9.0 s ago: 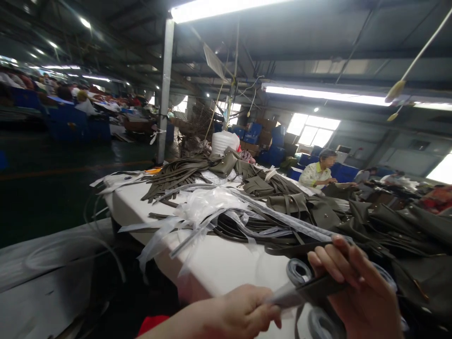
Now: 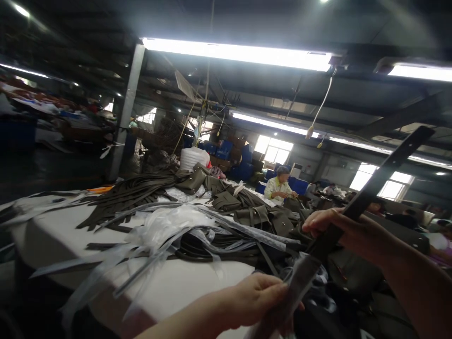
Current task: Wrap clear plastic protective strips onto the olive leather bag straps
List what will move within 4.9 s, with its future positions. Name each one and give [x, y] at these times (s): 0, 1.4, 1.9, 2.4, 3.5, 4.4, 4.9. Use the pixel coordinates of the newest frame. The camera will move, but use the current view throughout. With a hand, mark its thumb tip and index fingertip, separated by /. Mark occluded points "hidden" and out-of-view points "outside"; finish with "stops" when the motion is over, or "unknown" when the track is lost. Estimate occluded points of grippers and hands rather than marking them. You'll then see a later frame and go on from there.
olive leather strap: [325, 245] [171, 276] hidden hidden [290, 327] outside outside
clear plastic sleeve: [293, 292] [158, 282] hidden hidden outside outside outside
left hand: [292, 287]/[299, 317] outside unknown

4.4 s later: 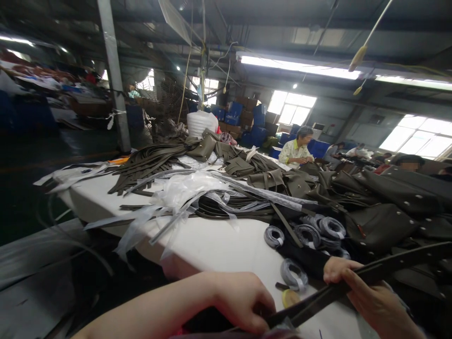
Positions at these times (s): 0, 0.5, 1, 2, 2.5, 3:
olive leather strap: [318, 301] [311, 298] [329, 272] [328, 249] [329, 234] [331, 226]
clear plastic sleeve: [272, 332] [244, 329] [257, 312] [282, 280] [307, 252] [314, 244]
left hand: [262, 332]/[273, 333] [258, 312]/[260, 314] [281, 295]/[274, 283] [284, 263]/[282, 271] [301, 232]/[302, 244] [304, 226]/[306, 238]
right hand: [342, 269]/[335, 280] [341, 267]/[336, 277] [336, 250]/[330, 256] [348, 215]/[336, 232] [344, 208]/[308, 213] [378, 195]/[355, 187]

